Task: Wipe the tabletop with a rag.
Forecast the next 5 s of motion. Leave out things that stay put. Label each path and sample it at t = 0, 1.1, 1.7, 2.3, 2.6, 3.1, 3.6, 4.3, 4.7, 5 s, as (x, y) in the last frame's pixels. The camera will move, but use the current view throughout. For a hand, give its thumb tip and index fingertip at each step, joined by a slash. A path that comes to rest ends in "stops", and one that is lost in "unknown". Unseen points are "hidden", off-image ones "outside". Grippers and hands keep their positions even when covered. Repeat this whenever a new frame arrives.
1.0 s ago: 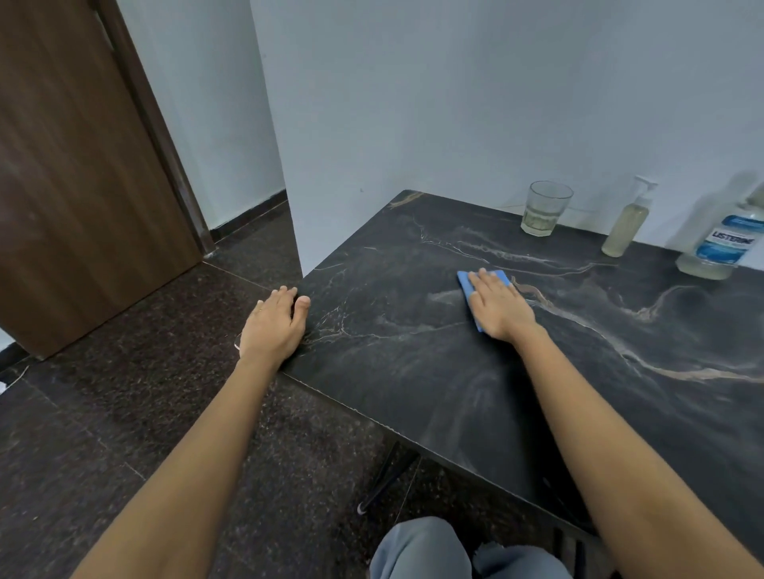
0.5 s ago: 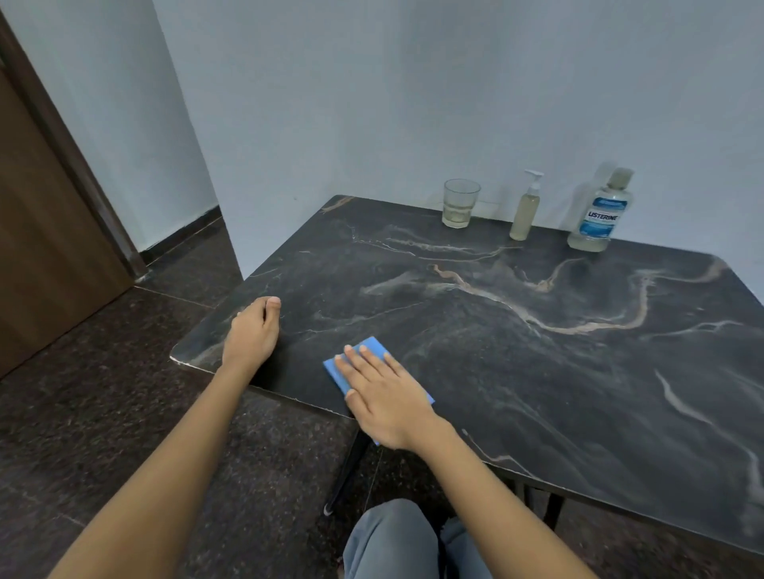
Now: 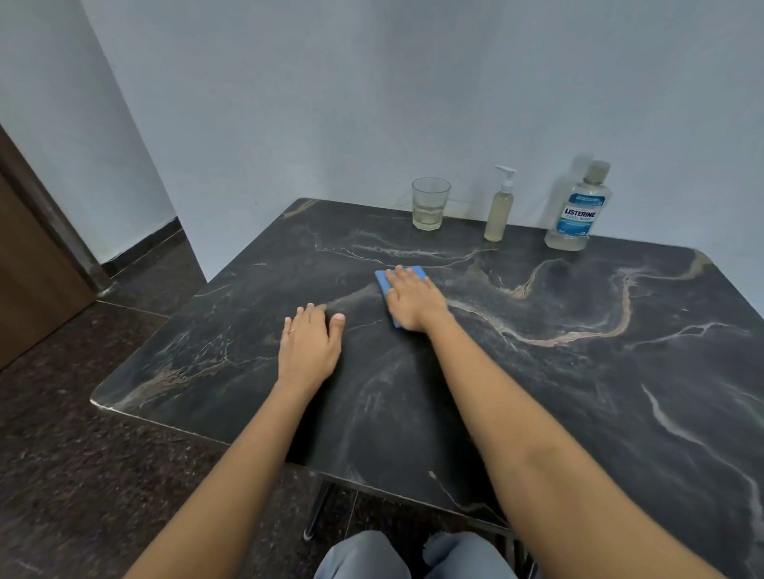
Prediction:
blue folded rag: (405, 294) (341, 414) (308, 296) (383, 394) (274, 374) (386, 286) (523, 384) (424, 354) (588, 368) (670, 460)
left hand: (334, 316)/(324, 315) (228, 314)/(238, 329) (223, 315)/(235, 325) (223, 314)/(237, 321) (218, 314)/(232, 309) (241, 323)/(247, 320) (344, 354)/(337, 349) (391, 357)/(393, 356) (403, 364)/(400, 366) (417, 374)/(413, 373)
right hand: (397, 288)/(397, 270) (313, 427)/(298, 384) (294, 296)/(292, 277) (354, 397)/(348, 356) (246, 375)/(236, 345) (370, 282)/(373, 265) (501, 386)/(504, 353) (400, 355)/(398, 327) (571, 359)/(571, 333) (634, 456)/(638, 415)

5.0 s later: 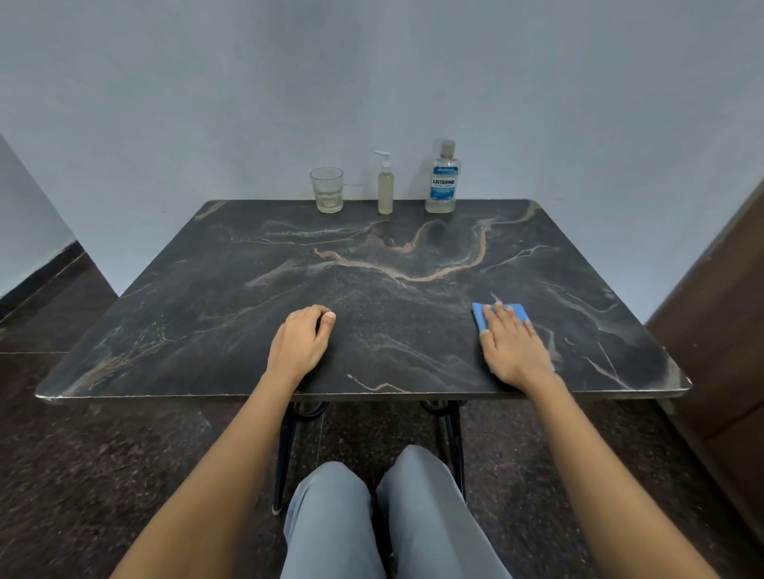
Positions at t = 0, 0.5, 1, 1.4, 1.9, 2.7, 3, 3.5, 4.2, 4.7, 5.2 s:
blue folded rag: (505, 331) (397, 336) (562, 321) (486, 365) (491, 279) (346, 286) (403, 249) (333, 250) (198, 386) (266, 300) (277, 232)
left hand: (330, 312)/(330, 316) (350, 310)/(353, 314) (400, 319)/(393, 316) (416, 311)/(408, 308) (403, 291)/(397, 291) (291, 267)/(291, 273) (286, 264)/(288, 270) (173, 277)/(179, 285) (120, 320)/(135, 328) (177, 282)/(191, 295) (214, 238)/(223, 254)
right hand: (483, 333)/(486, 309) (376, 338)/(375, 311) (545, 320)/(548, 301) (452, 361)/(454, 329) (480, 276)/(480, 261) (331, 287)/(327, 268) (393, 247)/(396, 235) (312, 250)/(318, 236) (213, 423)/(160, 392) (271, 289)/(250, 290) (284, 222)/(276, 221)

